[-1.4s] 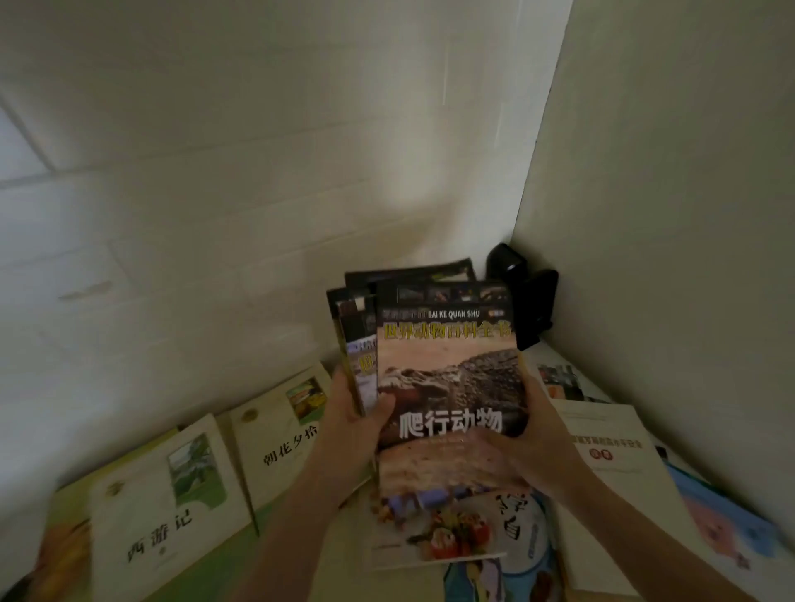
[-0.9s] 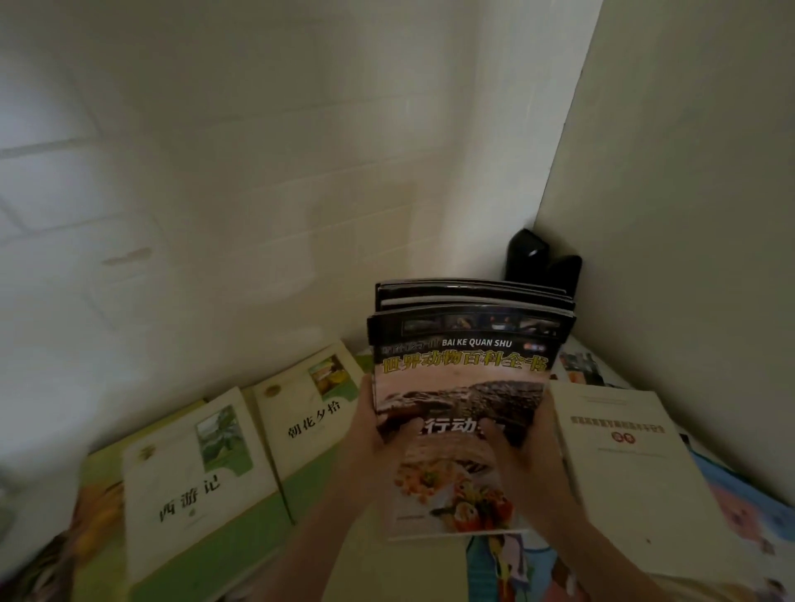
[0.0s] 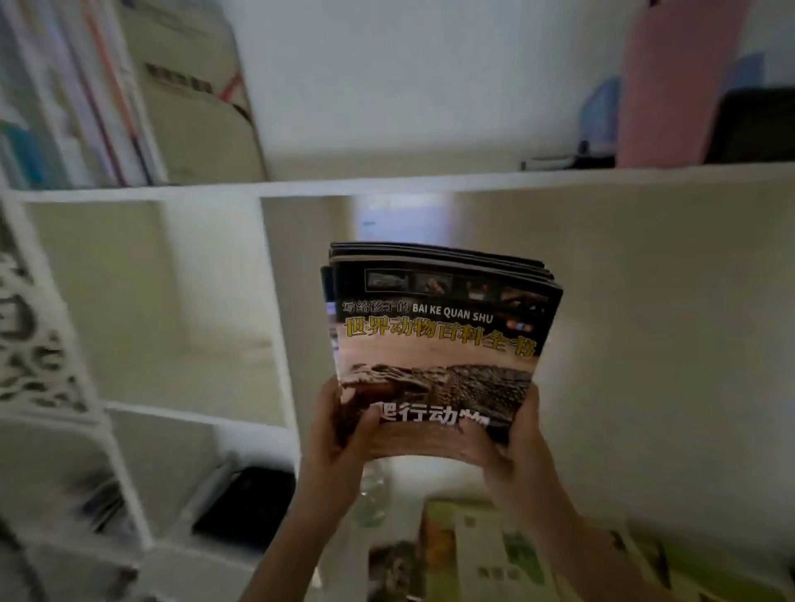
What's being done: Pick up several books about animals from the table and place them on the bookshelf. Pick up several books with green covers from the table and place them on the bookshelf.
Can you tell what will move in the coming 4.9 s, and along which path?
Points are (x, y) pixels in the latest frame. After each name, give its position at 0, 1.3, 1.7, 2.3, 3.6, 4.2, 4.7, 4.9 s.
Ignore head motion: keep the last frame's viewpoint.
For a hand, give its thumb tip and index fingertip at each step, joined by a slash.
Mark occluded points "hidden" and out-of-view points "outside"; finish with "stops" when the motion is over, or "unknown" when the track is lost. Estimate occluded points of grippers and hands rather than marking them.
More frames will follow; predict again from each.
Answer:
stack of dark animal encyclopedia books: (437, 354) (207, 99) (196, 96) (195, 95) hidden hidden hidden hidden
stack of books with green and white Journey to the West cover: (499, 565) (499, 565) (499, 565) (499, 565) (499, 565) (551, 516) (594, 575) (600, 586)
left hand: (375, 410)/(368, 384) (184, 157)/(155, 98) (176, 160)/(147, 90) (171, 179)/(152, 101) outside/(465, 570) (543, 517)/(535, 503) (592, 600)/(554, 560) (578, 572)/(565, 574)
right hand: (472, 421)/(485, 381) (230, 150)/(259, 97) (181, 182)/(234, 101) (176, 182)/(226, 102) outside/(567, 589) (588, 534)/(591, 545) (635, 583)/(657, 585) (621, 581)/(646, 599)

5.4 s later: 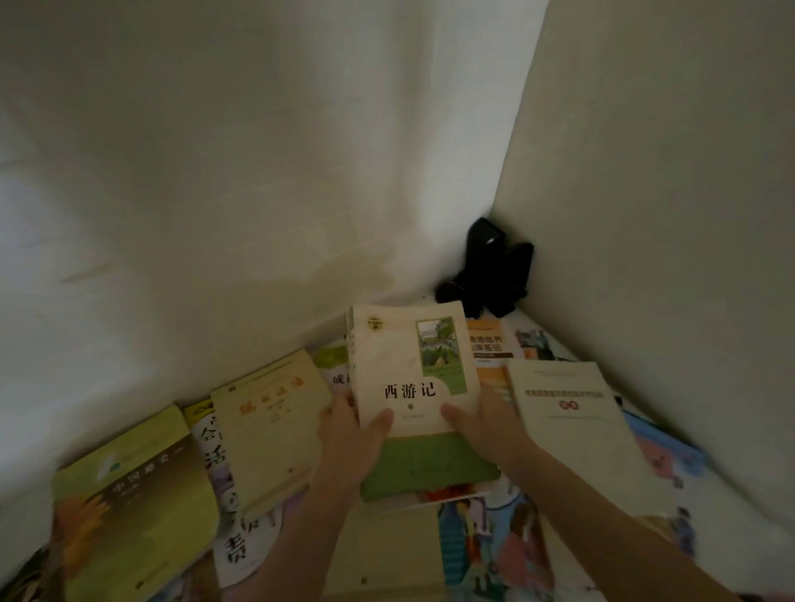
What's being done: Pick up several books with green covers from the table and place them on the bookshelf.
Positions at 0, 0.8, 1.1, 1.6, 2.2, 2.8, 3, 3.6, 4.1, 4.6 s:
stack of books with green and white Journey to the West cover: (417, 400) (565, 420) (591, 443) (626, 442) (369, 419) (293, 417) (275, 428) outside hidden hidden
left hand: (390, 404)/(363, 393) (562, 420)/(528, 393) (586, 436)/(532, 417) (611, 458)/(560, 388) (338, 479)/(307, 411) (291, 473)/(255, 417) (272, 475)/(236, 434) outside unknown
right hand: (443, 402)/(456, 386) (599, 430)/(627, 388) (609, 455)/(639, 430) (639, 464)/(650, 433) (397, 449)/(422, 391) (342, 443)/(363, 385) (324, 454)/(337, 394) (76, 530)/(92, 432) unknown

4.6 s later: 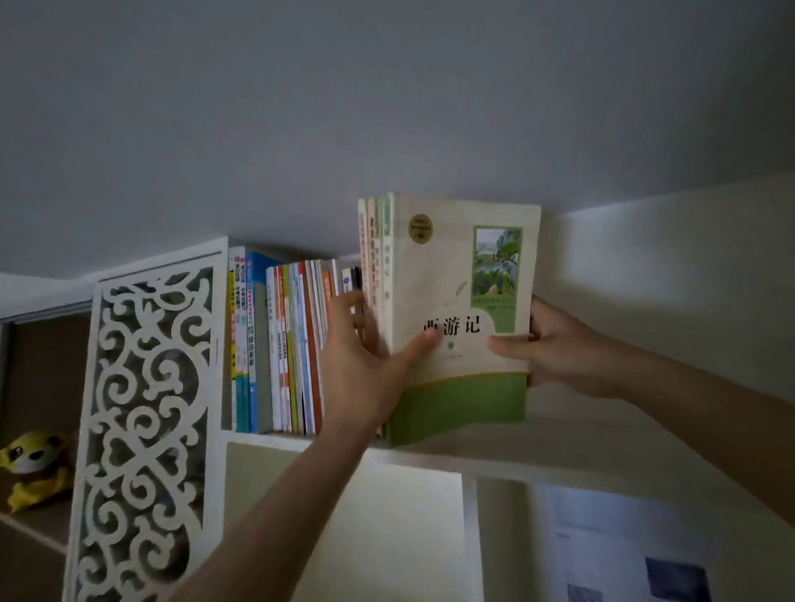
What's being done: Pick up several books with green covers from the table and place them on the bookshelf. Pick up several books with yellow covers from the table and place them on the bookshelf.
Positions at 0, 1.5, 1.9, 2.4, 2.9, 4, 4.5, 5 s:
stack of books with green and white Journey to the West cover: (453, 318) (420, 346) (422, 348) hidden hidden hidden hidden hidden
left hand: (437, 332)/(376, 295) (393, 413)/(385, 357) (389, 426)/(397, 374) outside outside outside outside unknown
right hand: (487, 343)/(481, 305) (401, 432)/(440, 342) (402, 430)/(428, 365) outside outside outside unknown

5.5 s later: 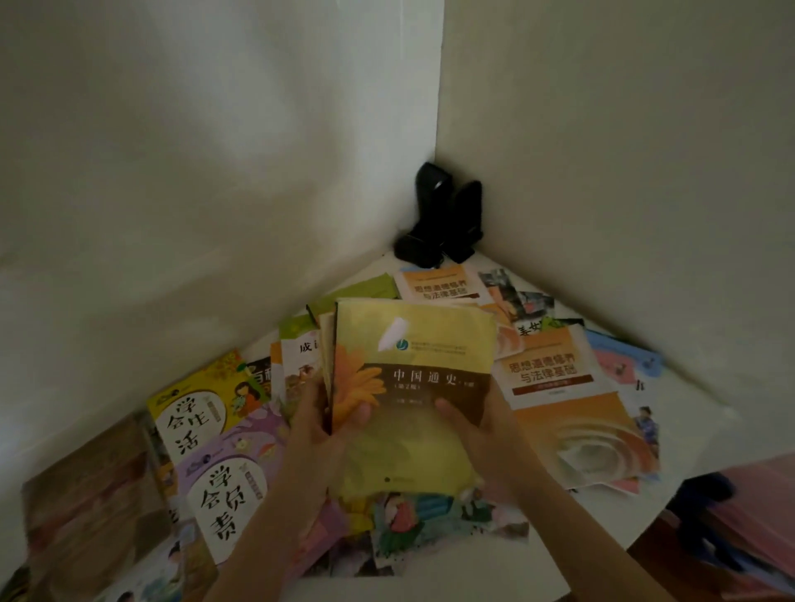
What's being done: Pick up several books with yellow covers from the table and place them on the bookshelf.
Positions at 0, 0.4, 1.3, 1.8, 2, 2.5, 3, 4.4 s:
stack of books with yellow flower cover: (410, 397) (451, 388) (559, 410) (594, 431) (610, 425) (596, 452) (591, 482) (452, 346)
left hand: (373, 409)/(354, 373) (415, 415)/(389, 370) (532, 403)/(491, 407) (574, 427)/(530, 414) (586, 423)/(566, 424) (587, 443)/(533, 435) (561, 492)/(520, 440) (426, 408)/(392, 339)
right hand: (436, 401)/(448, 370) (468, 424)/(478, 386) (590, 385)/(593, 391) (618, 413)/(632, 416) (635, 392)/(641, 406) (629, 427)/(622, 440) (635, 488)/(635, 478) (475, 383)/(490, 326)

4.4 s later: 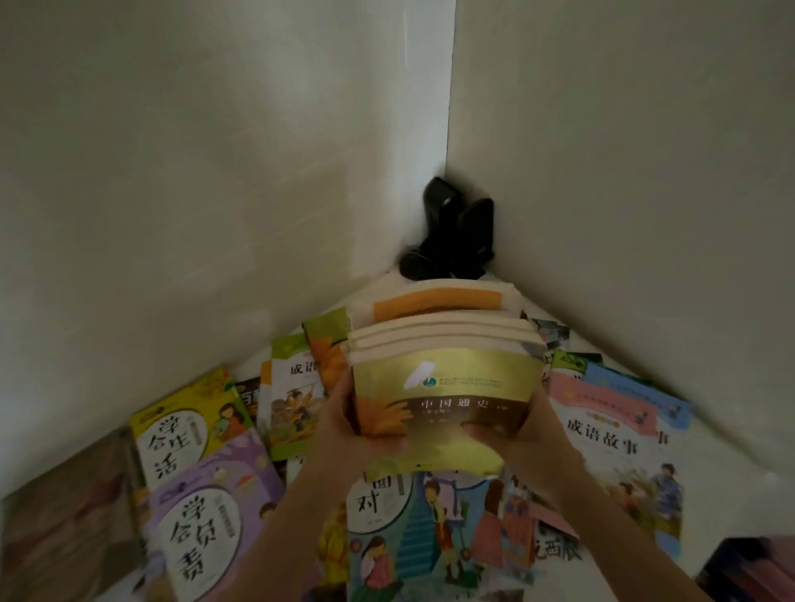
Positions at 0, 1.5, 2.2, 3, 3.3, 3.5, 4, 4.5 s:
stack of books with yellow flower cover: (445, 385) (412, 455) hidden hidden hidden hidden hidden hidden
left hand: (409, 457)/(380, 373) (382, 504)/(326, 438) unknown
right hand: (467, 431)/(488, 366) (446, 493)/(466, 417) unknown

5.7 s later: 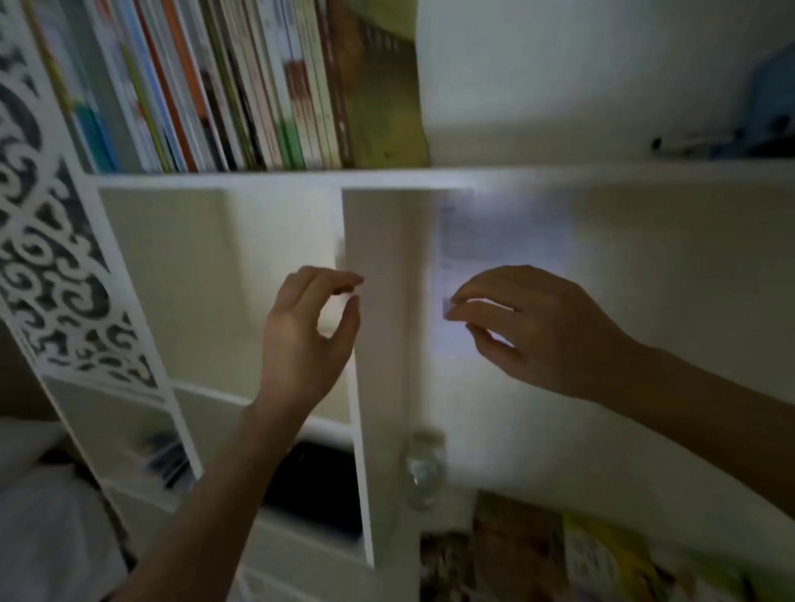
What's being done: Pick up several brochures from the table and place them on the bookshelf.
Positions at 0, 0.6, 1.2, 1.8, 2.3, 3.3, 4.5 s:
stack of books with brown portrait cover: (518, 546) (518, 546) (524, 551) outside outside outside outside
left hand: (352, 297)/(359, 280) outside/(500, 571) (502, 576)/(490, 569) outside outside outside outside
right hand: (474, 311)/(458, 305) outside/(586, 601) outside outside outside outside outside

